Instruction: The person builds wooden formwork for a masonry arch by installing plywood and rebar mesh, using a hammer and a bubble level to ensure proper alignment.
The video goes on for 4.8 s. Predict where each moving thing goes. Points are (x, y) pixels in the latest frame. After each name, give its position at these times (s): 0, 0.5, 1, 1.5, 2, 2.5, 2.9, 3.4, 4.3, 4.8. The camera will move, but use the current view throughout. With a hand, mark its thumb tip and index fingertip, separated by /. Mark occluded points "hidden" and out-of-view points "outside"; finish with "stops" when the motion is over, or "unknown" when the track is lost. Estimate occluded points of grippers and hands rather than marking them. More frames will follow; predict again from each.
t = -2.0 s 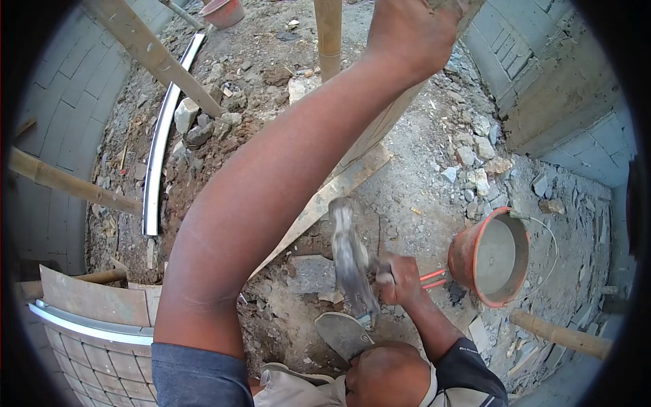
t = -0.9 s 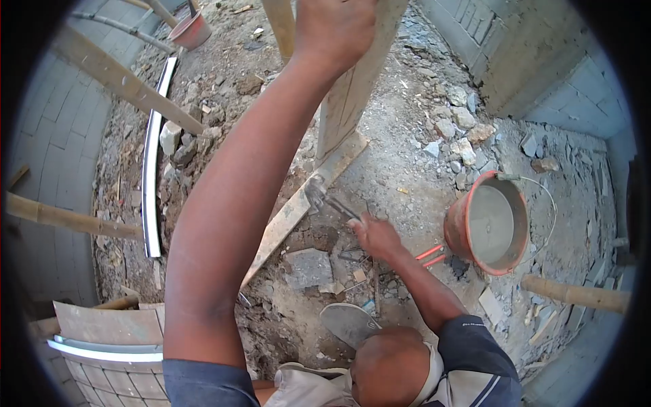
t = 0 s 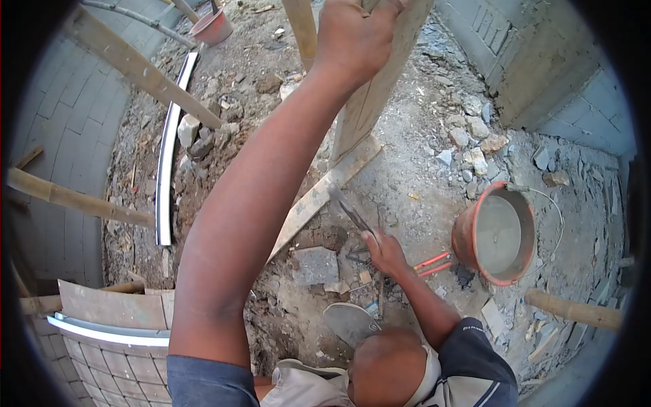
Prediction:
claw hammer: (352, 213) (395, 266) hidden hidden hidden hidden hidden hidden hidden hidden
wooden board with nailed batten: (370, 97) (391, 60) (347, 122) (86, 392) hidden outside hidden hidden hidden hidden
left hand: (397, 4)/outside (312, 234)/(283, 214) (219, 297)/(193, 273) outside unknown
right hand: (365, 237)/(371, 238) (422, 99)/(437, 86) (457, 12)/(459, 4) unknown

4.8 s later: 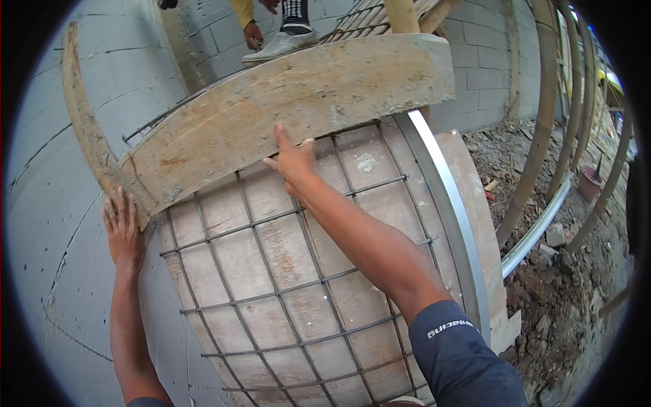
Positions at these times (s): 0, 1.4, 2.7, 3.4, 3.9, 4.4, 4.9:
wooden board with nailed batten: (285, 107) (247, 101) (219, 118) (222, 117) (222, 112) (227, 111) (235, 109)
left hand: (133, 224)/(129, 192) (122, 216)/(121, 185) (126, 214)/(124, 186) (135, 216)/(125, 185) (111, 154)/(97, 120) (119, 152)/(105, 123) (116, 152)/(108, 122)
right hand: (279, 121)/(302, 139) (271, 104)/(290, 120) (280, 60)/(301, 55) (340, 57)/(368, 22) (352, 40)/(369, 9) (374, 36)/(380, 9) (375, 48)/(384, 21)

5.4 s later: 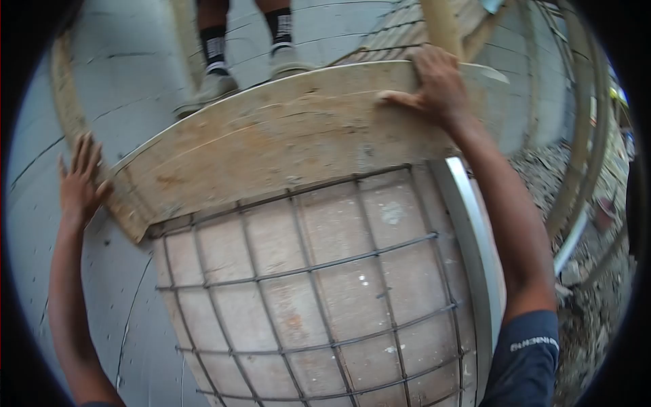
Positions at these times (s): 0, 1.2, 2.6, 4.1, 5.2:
wooden board with nailed batten: (290, 132) (256, 136) hidden (271, 121) (271, 121)
left hand: (102, 189)/(97, 142) (92, 173)/(94, 155) (246, 370)/(232, 361) (245, 378)/(233, 368) unknown
right hand: (380, 97)/(411, 61) (391, 65)/(412, 31) unknown

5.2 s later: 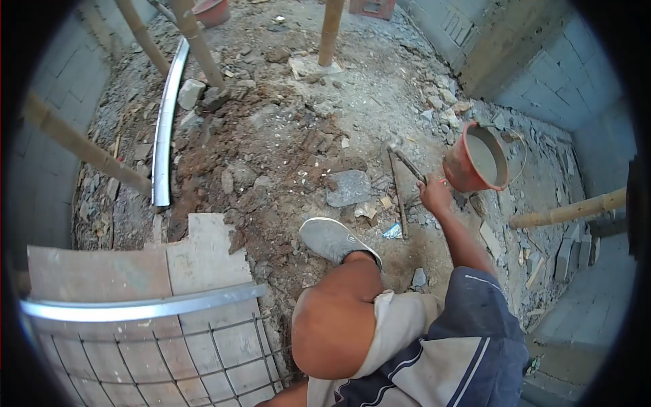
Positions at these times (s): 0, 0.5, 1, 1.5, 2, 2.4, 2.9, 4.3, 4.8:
claw hammer: hidden hidden (215, 257) (205, 304) hidden hidden hidden hidden hidden

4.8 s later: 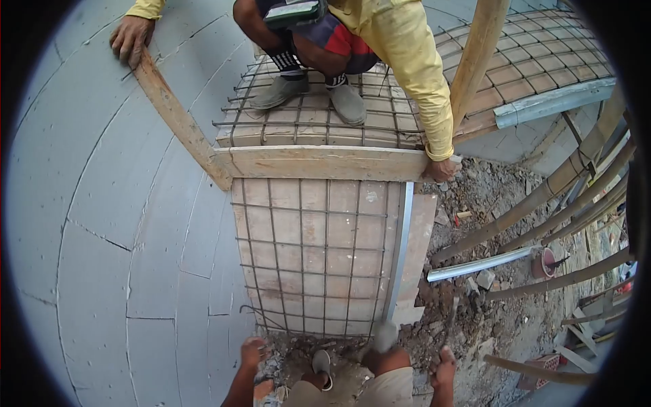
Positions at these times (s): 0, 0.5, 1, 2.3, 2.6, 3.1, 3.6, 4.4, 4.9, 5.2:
claw hammer: (449, 331) (410, 223) (397, 188) (399, 197) (396, 204) (396, 197) (396, 200) (413, 280) (423, 262) (424, 237)
left hand: (252, 336)/(258, 338) (229, 205)/(234, 205) (288, 168)/(289, 179) (283, 168)/(290, 177) (284, 167)/(291, 181) (285, 166)/(289, 183) (291, 176)/(296, 190) (411, 194)/(423, 194) (417, 187)/(433, 187) (421, 185)/(434, 184)
right hand: (446, 348)/(441, 356) (418, 243)/(415, 256) (403, 203)/(398, 218) (406, 212)/(403, 226) (404, 219)/(402, 232) (402, 215)/(398, 226) (399, 217)/(396, 228) (406, 294)/(400, 302) (410, 270)/(408, 276) (416, 248)/(415, 252)

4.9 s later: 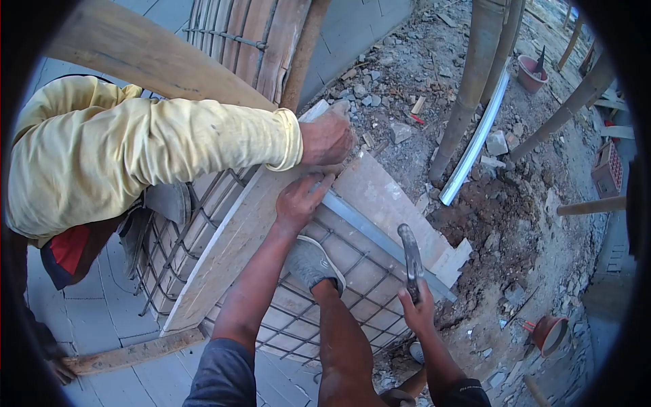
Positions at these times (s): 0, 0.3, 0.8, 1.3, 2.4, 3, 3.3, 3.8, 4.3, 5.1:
claw hammer: (412, 261) (386, 239) (387, 187) (391, 191) (372, 167) (383, 160) (368, 165) (387, 223) (373, 231) (362, 207)
left hand: (317, 194)/(333, 176) (319, 187)/(331, 170) (319, 187)/(332, 168) (317, 185)/(329, 169) (319, 184)/(332, 168) (326, 180)/(337, 164) (326, 180)/(336, 166) (323, 172)/(334, 159) (324, 170)/(332, 161) (327, 166)/(324, 156)
right hand: (402, 291)/(408, 293) (386, 265)/(391, 266) (386, 225)/(382, 227) (389, 230)/(383, 235) (370, 181)/(381, 170) (380, 178)/(385, 170) (367, 182)/(375, 171) (385, 246)/(394, 233) (378, 260)/(380, 246) (364, 232)/(365, 221)

